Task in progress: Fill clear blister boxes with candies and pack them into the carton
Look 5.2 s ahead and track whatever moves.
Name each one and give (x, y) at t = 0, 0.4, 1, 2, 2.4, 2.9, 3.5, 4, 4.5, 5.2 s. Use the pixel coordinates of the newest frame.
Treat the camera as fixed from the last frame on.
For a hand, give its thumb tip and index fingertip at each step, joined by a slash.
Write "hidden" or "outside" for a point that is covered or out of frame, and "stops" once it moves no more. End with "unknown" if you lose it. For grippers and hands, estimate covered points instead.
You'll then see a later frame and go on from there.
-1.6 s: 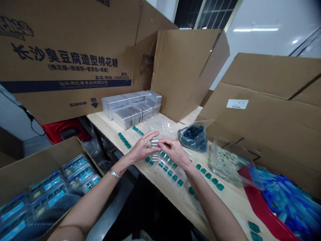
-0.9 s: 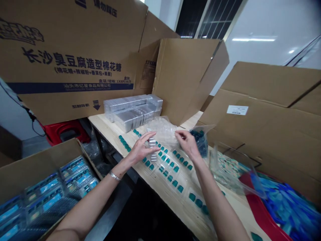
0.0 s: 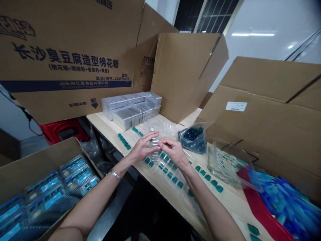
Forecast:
clear blister tray: (155, 142) (154, 133) (161, 137) (167, 126) (168, 127) (172, 139) (211, 170) (211, 144) (209, 145) (207, 144)
stack of clear blister trays: (154, 146) (155, 143) (148, 142) (123, 105) (119, 99) (130, 100) (130, 100) hidden hidden hidden
left hand: (160, 148)/(161, 135) (161, 149)/(162, 136) (152, 144)/(151, 137) unknown
right hand: (160, 144)/(158, 146) (161, 142)/(158, 144) (173, 138)/(170, 141) (181, 127)/(179, 130) (183, 134)/(183, 136) (190, 154)/(186, 154) (237, 185)/(237, 176) (236, 173)/(232, 169) (226, 166)/(222, 158) (228, 171)/(226, 170)

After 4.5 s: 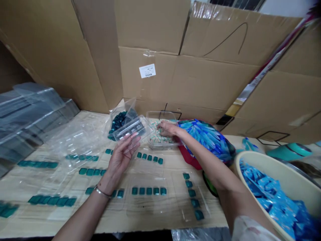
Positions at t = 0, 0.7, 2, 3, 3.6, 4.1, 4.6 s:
right hand: (161, 136)/(157, 130) (163, 140)/(162, 139) (161, 136)/(160, 135) (160, 135)/(160, 132) (161, 138)/(159, 135) stops

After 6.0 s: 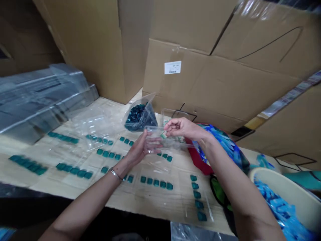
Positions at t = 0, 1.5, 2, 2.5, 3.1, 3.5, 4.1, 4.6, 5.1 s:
clear blister tray: (163, 139) (166, 153) (166, 152) (167, 154) (174, 163) (175, 170) (187, 188) (144, 163) (83, 201)
small striped candies: (164, 135) (153, 154) (153, 153) (154, 156) (159, 165) (159, 168) (173, 192) (129, 169) (49, 223)
blue candy tube: hidden hidden hidden hidden (177, 155) (181, 158) (193, 173) (147, 148) (87, 180)
light blue sachet: hidden hidden hidden hidden hidden hidden (193, 194) (151, 165) (88, 207)
left hand: (146, 131)/(155, 134) (158, 144)/(161, 144) (158, 143)/(161, 144) (160, 145)/(164, 147) (168, 157)/(173, 157) (170, 160)/(173, 158) (178, 175)/(179, 170) (133, 157)/(136, 151) (59, 200)/(73, 187)
right hand: (168, 137)/(165, 131) (193, 133)/(194, 134) (200, 139)/(197, 132) (220, 147)/(214, 142) (195, 161)/(189, 156) (284, 222)/(285, 218) (200, 194)/(198, 187) (190, 143)/(184, 142) (140, 179)/(134, 178)

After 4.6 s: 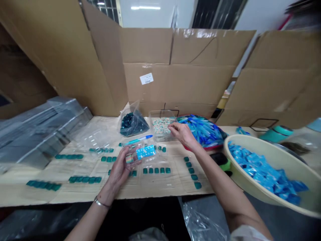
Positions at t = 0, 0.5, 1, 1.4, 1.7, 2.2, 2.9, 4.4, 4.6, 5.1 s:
clear blister tray: (140, 151) (99, 193) outside outside outside outside outside (74, 225) (81, 221) (74, 214)
small striped candies: (129, 159) (77, 213) outside outside outside outside outside outside outside (61, 235)
blue candy tube: (139, 140) (99, 177) outside outside (38, 238) (39, 238) (40, 236) (71, 209) (69, 208) (63, 204)
light blue sachet: (145, 152) (104, 197) outside outside outside outside outside (82, 225) (88, 220) (82, 208)
clear tray of teal candies: (123, 173) (123, 173) (123, 173) (123, 173) (123, 173) (123, 173) (123, 173) (84, 188) (66, 211) (70, 198)
left hand: (130, 149)/(132, 145) (80, 194)/(89, 186) outside outside outside outside outside (44, 235)/(67, 218) (50, 227)/(73, 212) (47, 227)/(65, 210)
right hand: (171, 128)/(168, 129) (139, 164)/(135, 165) (76, 155)/(69, 149) (90, 140)/(86, 133) (99, 163)/(100, 160) (87, 170)/(88, 171) (86, 150)/(86, 152) (96, 200)/(92, 192) (84, 195)/(86, 200) (85, 187)/(79, 190)

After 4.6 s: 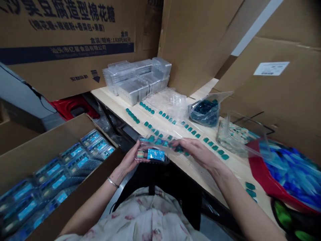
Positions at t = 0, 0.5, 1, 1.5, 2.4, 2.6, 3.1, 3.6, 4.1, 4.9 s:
clear blister tray: (152, 153) (151, 145) (151, 142) (151, 142) (127, 144) (104, 139) (103, 133) (121, 123) (123, 121) (125, 118)
small striped candies: (140, 155) (143, 151) hidden hidden (111, 152) hidden hidden hidden hidden (127, 119)
blue candy tube: (149, 139) (148, 135) (144, 137) (144, 133) (118, 134) (95, 131) (95, 126) (115, 116) (120, 115) (128, 113)
light blue sachet: (156, 155) (156, 146) (157, 140) (154, 142) (129, 143) (108, 137) (108, 130) (126, 121) (130, 120) (137, 117)
clear tray of teal candies: (159, 141) (159, 135) (153, 138) (152, 139) (122, 138) (98, 135) (99, 129) (118, 119) (123, 117) (131, 114)
clear tray of teal candies: (133, 116) (133, 116) (133, 116) (133, 116) (133, 116) (132, 115) (130, 119) (133, 112) (155, 129) (155, 129)
clear tray of teal candies: (151, 129) (151, 129) (151, 129) (151, 129) (151, 129) (151, 129) (151, 129) (166, 136) (177, 142) (180, 147)
left hand: (140, 141)/(148, 143) (141, 140)/(147, 139) (138, 143)/(147, 138) (139, 144)/(144, 137) (114, 142)/(113, 139) (92, 140)/(90, 141) (94, 132)/(93, 134) (114, 120)/(114, 121) unknown
right hand: (180, 142)/(173, 146) (174, 137)/(166, 135) (161, 145)/(165, 145) (160, 146)/(162, 145) (143, 135)/(144, 127) (135, 129)/(136, 124) (133, 131)/(131, 131) (134, 128)/(134, 129) (179, 147)/(176, 150) (207, 155)/(202, 150)

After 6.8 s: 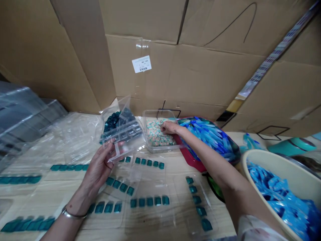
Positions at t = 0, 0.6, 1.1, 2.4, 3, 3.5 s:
right hand: (165, 133)/(163, 133) (164, 128)/(165, 130) (163, 129)/(164, 132) (162, 132)/(160, 131) (158, 130)/(156, 129) (157, 132)/(156, 130)

